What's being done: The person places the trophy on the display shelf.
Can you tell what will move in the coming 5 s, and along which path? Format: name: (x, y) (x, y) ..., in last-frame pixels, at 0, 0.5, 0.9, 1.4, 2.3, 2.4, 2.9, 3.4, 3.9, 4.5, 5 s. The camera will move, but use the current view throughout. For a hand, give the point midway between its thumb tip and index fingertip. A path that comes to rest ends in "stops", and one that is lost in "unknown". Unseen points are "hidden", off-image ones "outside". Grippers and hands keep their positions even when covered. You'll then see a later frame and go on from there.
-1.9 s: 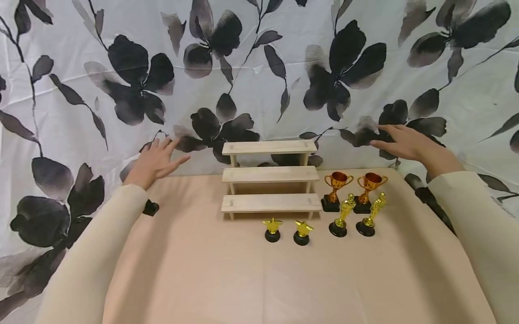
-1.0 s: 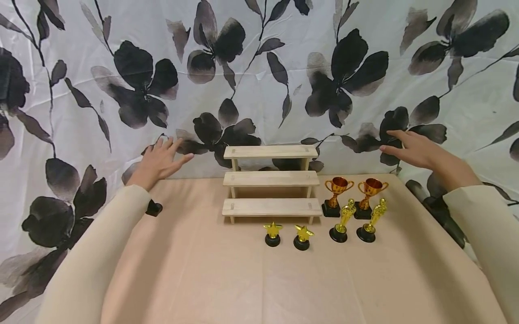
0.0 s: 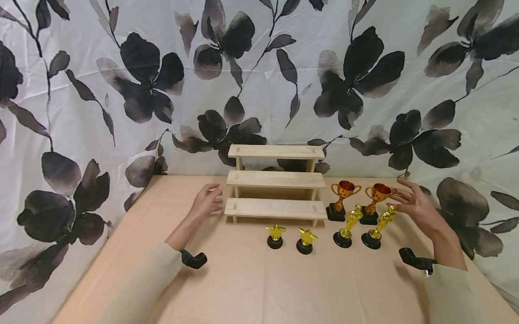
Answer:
orange-gold cup trophy: (375, 202) (375, 202) (378, 205) (387, 195) (395, 161) (392, 156) (376, 139) (358, 126) (325, 117) (305, 119) (291, 117)
left hand: (224, 184) (237, 198) (239, 201) (240, 202) (239, 202) (240, 203) (240, 207) (242, 206) (242, 204) stops
right hand: (400, 191) (379, 204) (380, 205) (388, 195) (395, 163) (393, 158) (378, 142) (359, 129) (327, 121) (308, 121) (294, 120)

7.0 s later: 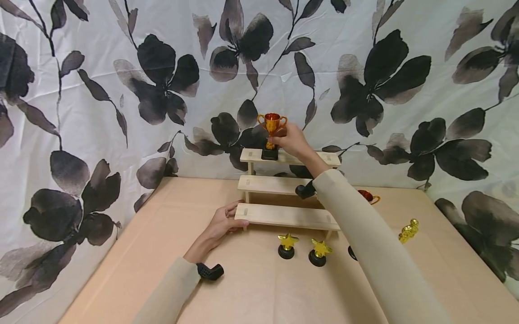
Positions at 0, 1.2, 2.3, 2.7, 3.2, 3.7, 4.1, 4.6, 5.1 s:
right hand: (275, 136) (273, 135) (294, 132) (308, 138) (340, 154) (380, 177) (402, 190) (413, 205) (410, 232)

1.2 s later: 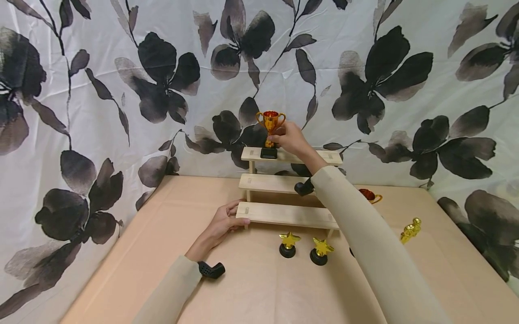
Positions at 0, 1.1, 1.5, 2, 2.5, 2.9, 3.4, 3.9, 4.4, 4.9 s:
gold figure statuette trophy: (406, 236) (406, 236) (406, 236) (406, 236) (406, 236) (406, 236) (406, 236) (406, 236) (406, 236) (417, 235)
right hand: (275, 133) (296, 129) (310, 135) (343, 151) (382, 173) (404, 186) (414, 200) (411, 227) (405, 236) (404, 240)

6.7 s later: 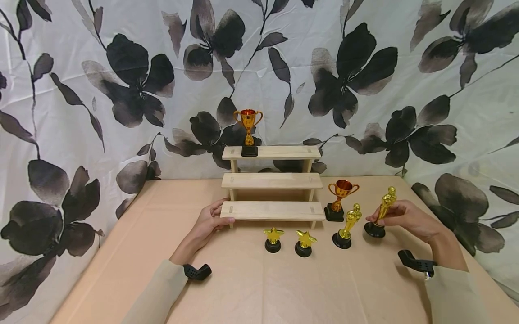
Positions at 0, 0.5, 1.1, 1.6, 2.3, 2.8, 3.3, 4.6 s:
gold figure statuette trophy: (382, 213) (384, 203) (388, 199) (389, 191) (394, 177) (372, 163) (348, 154) (291, 146)
right hand: (384, 220) (385, 210) (388, 206) (388, 199) (391, 185) (369, 173) (346, 162) (293, 155)

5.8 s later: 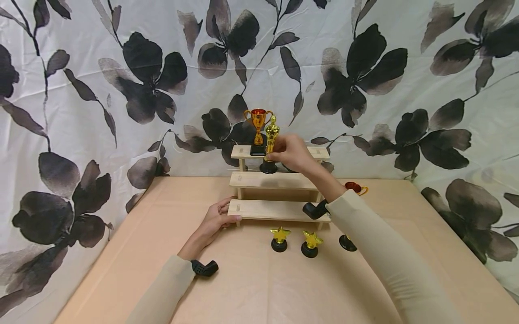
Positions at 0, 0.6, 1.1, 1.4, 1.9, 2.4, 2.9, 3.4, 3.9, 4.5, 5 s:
gold figure statuette trophy: (270, 145) (264, 149) (259, 153) (256, 155) (256, 157) stops
right hand: (274, 156) (269, 159) (264, 161) (262, 163) (262, 163) (260, 165) stops

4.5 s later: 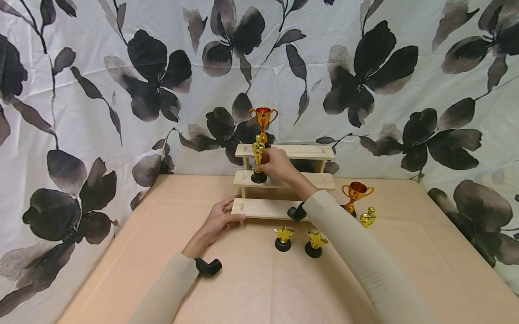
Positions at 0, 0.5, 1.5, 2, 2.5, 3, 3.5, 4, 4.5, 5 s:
right hand: (263, 166) (263, 167) (282, 163) (309, 158) (353, 158) (378, 170) (378, 179) (372, 188) (366, 194) (362, 198)

